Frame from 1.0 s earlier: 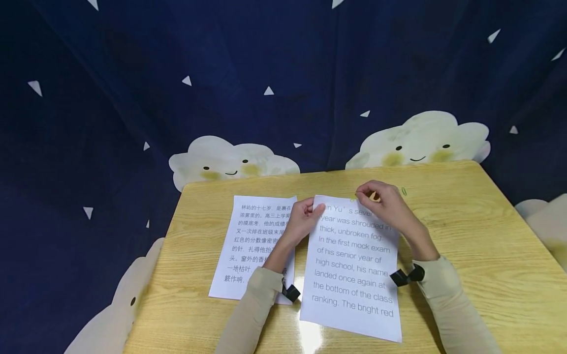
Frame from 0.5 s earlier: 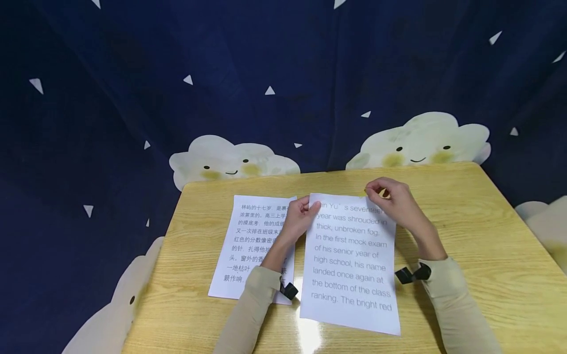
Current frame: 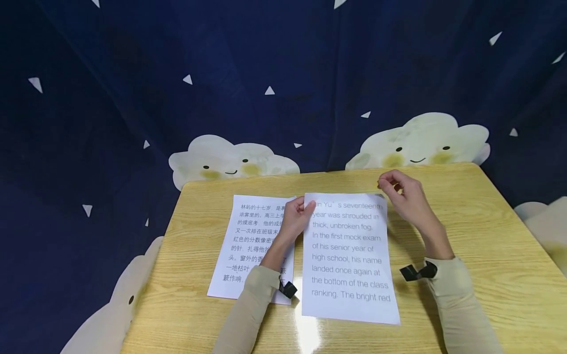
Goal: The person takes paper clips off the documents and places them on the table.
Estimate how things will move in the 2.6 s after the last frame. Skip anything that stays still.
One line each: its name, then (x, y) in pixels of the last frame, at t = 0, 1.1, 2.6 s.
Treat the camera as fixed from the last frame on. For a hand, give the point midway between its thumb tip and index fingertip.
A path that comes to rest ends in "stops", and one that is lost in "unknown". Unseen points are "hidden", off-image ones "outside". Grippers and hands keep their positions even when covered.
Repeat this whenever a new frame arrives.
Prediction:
orange paper clip: (378, 186) hidden (399, 205)
left hand: (319, 202) (311, 203) (308, 198)
right hand: (382, 182) (407, 184) (408, 202)

